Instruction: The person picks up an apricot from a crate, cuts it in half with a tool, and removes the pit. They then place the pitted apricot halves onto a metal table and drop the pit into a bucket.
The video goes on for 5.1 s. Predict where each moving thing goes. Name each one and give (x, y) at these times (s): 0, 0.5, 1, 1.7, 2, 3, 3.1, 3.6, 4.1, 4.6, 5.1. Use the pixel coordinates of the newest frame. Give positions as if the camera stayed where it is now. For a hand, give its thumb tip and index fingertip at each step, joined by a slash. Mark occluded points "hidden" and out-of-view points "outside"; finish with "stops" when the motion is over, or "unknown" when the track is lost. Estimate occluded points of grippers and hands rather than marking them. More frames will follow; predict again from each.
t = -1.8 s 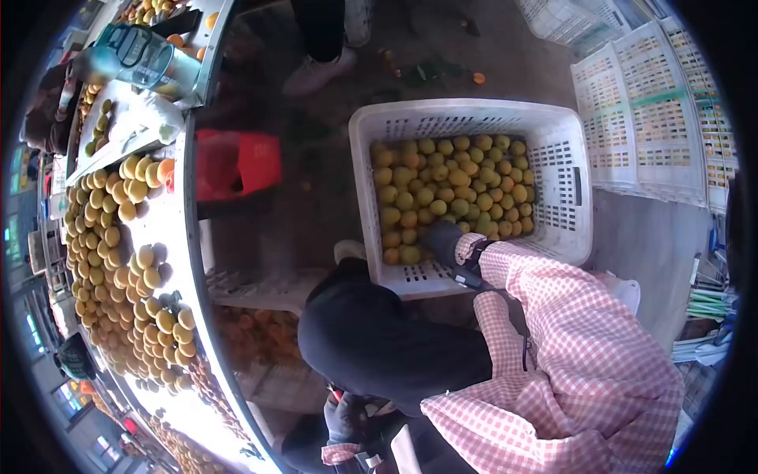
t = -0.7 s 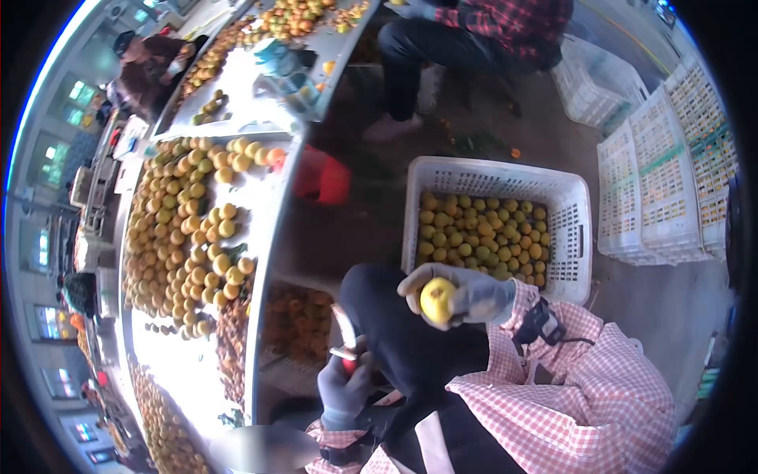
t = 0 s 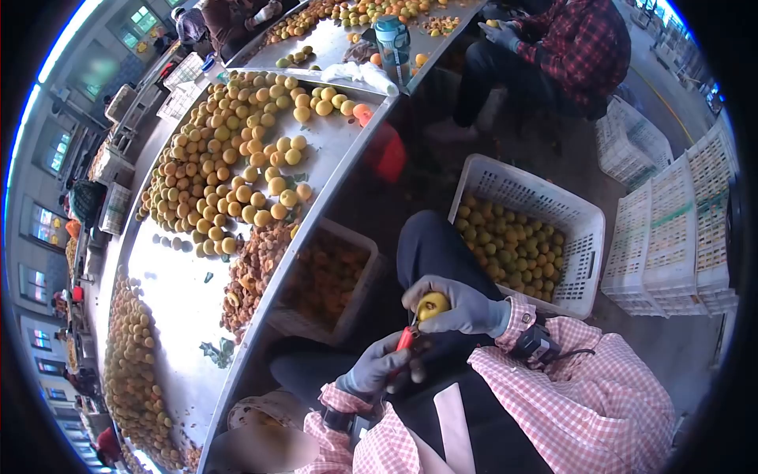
yellow apricot: (434, 308) (417, 321) (423, 327) (416, 323) (414, 318) (410, 332) (410, 333) (414, 325) (409, 310) (392, 315) (383, 327)
red-handled curved knife: (411, 328) (395, 329) (400, 330) (386, 322) (389, 321) (392, 332) (393, 334) (349, 342) (353, 336) (342, 338) (339, 341)
left hand: (406, 352)/(424, 347) (399, 346)/(391, 331) (389, 344)/(383, 320) (401, 345)/(386, 323) (397, 343)/(375, 318) (386, 347)/(374, 329) (388, 351)/(373, 331) (357, 352)/(345, 346) (363, 349)/(352, 343) (357, 352)/(346, 345) (356, 356)/(346, 349)
right hand: (424, 330)/(412, 306) (400, 338)/(398, 315) (409, 357)/(399, 326) (402, 344)/(399, 320) (398, 339)/(391, 318) (397, 356)/(390, 330) (399, 357)/(391, 329) (402, 318)/(396, 313) (403, 300)/(395, 302) (388, 315)/(377, 307) (381, 340)/(371, 317)

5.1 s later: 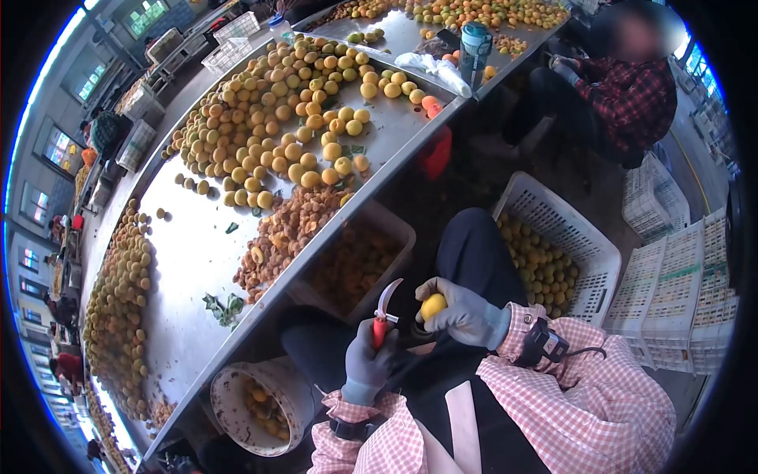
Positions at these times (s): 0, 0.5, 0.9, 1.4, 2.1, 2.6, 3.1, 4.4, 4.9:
yellow apricot: (434, 308) (430, 320) (429, 322) (430, 317) (436, 321) (438, 316) (440, 310) (462, 302) (457, 310)
red-handled curved knife: (381, 316) (381, 314) (402, 316) (408, 319) (416, 323) (418, 317) (418, 308) (415, 337) (414, 344)
left hand: (396, 335)/(386, 326) (394, 331)/(384, 321) (402, 332)/(394, 320) (400, 335)/(394, 318) (430, 343)/(401, 317) (432, 343)/(408, 316) (437, 343)/(430, 310) (422, 345)/(412, 320) (425, 349)/(412, 328)
right hand: (429, 321)/(421, 297) (420, 339)/(409, 312) (432, 308)/(417, 312) (425, 320)/(408, 304) (433, 346)/(421, 314) (425, 336)/(423, 307) (428, 327)/(430, 295) (454, 329)/(450, 290) (449, 339)/(445, 299)

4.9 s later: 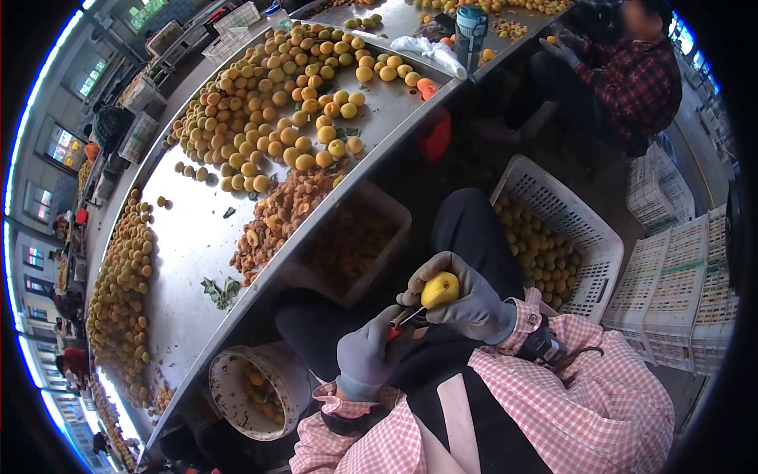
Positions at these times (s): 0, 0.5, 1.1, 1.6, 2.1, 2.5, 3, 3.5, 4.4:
yellow apricot: (441, 290) (441, 287) (431, 271) (430, 275) (421, 267) (411, 259) (424, 245) (432, 251) (438, 249)
red-handled curved knife: (399, 326) (403, 318) (402, 295) (407, 298) (405, 292) (396, 282) (403, 277) (408, 282) (419, 271)
left hand: (411, 332)/(397, 309) (416, 328)/(393, 304) (414, 315)/(396, 301) (424, 323)/(400, 306) (420, 308)/(403, 304) (410, 302)/(392, 291) (410, 294)/(395, 285) (407, 297)/(396, 289) (420, 288)/(408, 279)
right hand: (432, 321)/(428, 278) (427, 309)/(426, 273) (420, 293)/(416, 260) (438, 276)/(416, 257) (441, 260)/(409, 251) (423, 264)/(396, 245) (446, 239)/(412, 231) (438, 257)/(419, 230) (449, 258)/(422, 235)

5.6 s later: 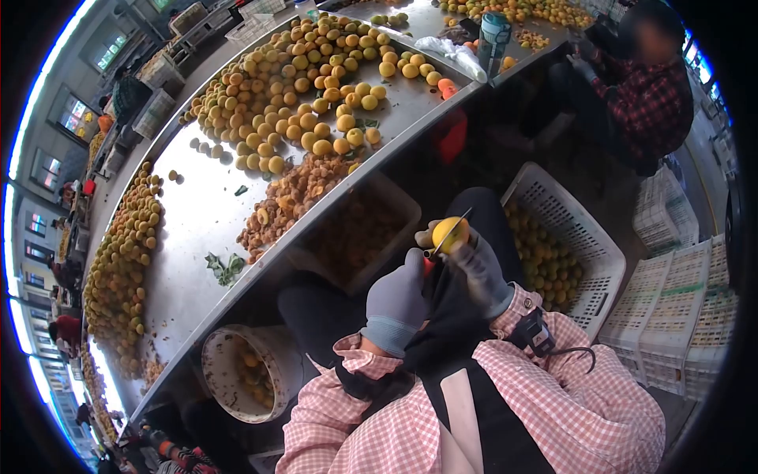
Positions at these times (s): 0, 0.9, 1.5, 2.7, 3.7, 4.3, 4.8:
yellow apricot: (451, 235) (452, 232) (467, 217) (442, 264) (438, 259) (475, 247) (479, 259)
red-handled curved knife: (432, 256) (426, 257) (403, 257) (427, 243) (419, 235) (406, 258) (429, 285)
left hand: (425, 273)/(416, 260) (419, 274)/(410, 265) (416, 270)/(408, 260) (466, 286)/(427, 224) (437, 266)/(423, 227) (421, 273)/(420, 253) (434, 295)/(428, 268)
right hand: (469, 238)/(431, 228) (471, 227)/(448, 223) (485, 209)/(460, 213) (434, 258)/(437, 236) (452, 229)/(443, 237) (473, 267)/(458, 230) (468, 287)/(469, 241)

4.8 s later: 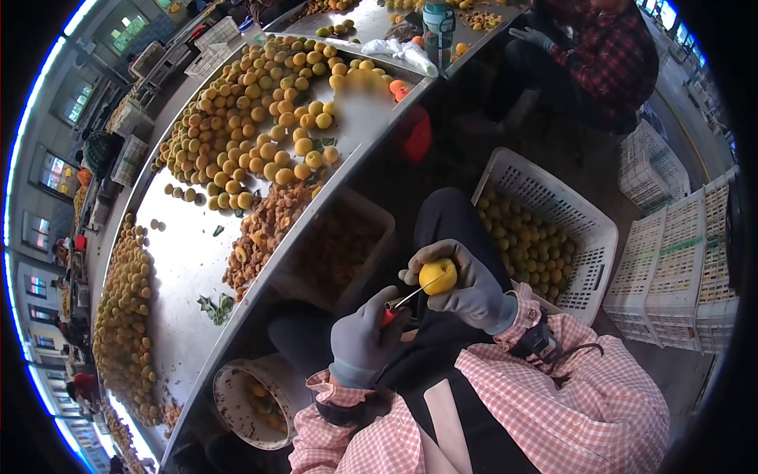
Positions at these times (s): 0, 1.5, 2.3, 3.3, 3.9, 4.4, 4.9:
yellow apricot: (438, 276) (419, 266) (410, 262) (393, 262) (411, 279) (417, 282) (401, 276)
red-handled curved knife: (396, 307) (370, 274) (355, 245) (303, 200) stops
left hand: (405, 314)/(392, 290) (396, 290)/(376, 268) (377, 252)/(345, 218) (406, 278)/(376, 228) (433, 288)/(390, 272) (439, 295)/(402, 265) (387, 261)/(395, 268)
right hand: (432, 306)/(425, 260) (431, 239)/(408, 252) (401, 257)/(396, 257) (389, 248)/(382, 242) (411, 245)/(399, 259) (404, 262)/(401, 255) (410, 250)/(404, 255)

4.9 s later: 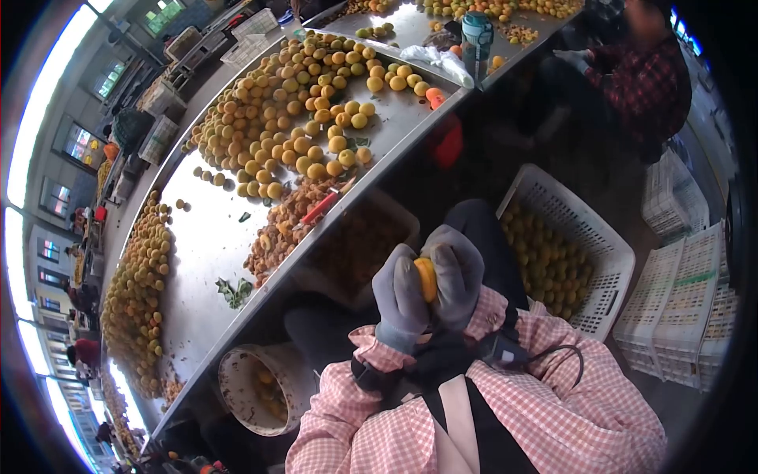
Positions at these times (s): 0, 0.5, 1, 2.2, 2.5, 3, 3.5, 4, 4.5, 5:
yellow apricot: (424, 278) (428, 289) (423, 289) (437, 286) (422, 250) (425, 236) (428, 229) (405, 231) (409, 294) (425, 285)
red-handled curved knife: (333, 196) (333, 196) (333, 196) (333, 196) (333, 196) (333, 196) (331, 189) (301, 196) (382, 307) (334, 313)
left hand: (413, 263)/(419, 270) (433, 302)/(412, 266) (436, 308)/(407, 263) (435, 283)/(425, 275) (403, 248)/(396, 243) (314, 212)/(300, 187) (320, 207)/(312, 192) (307, 224)/(299, 209) (384, 327)/(373, 304) (352, 336)/(347, 323)
right hand: (435, 254)/(429, 258) (420, 265)/(408, 251) (415, 264)/(397, 249) (456, 250)/(441, 267) (432, 213)/(417, 233) (444, 214)/(411, 224) (447, 206)/(409, 212) (405, 245)/(394, 213) (398, 313)/(389, 275) (422, 273)/(415, 270)

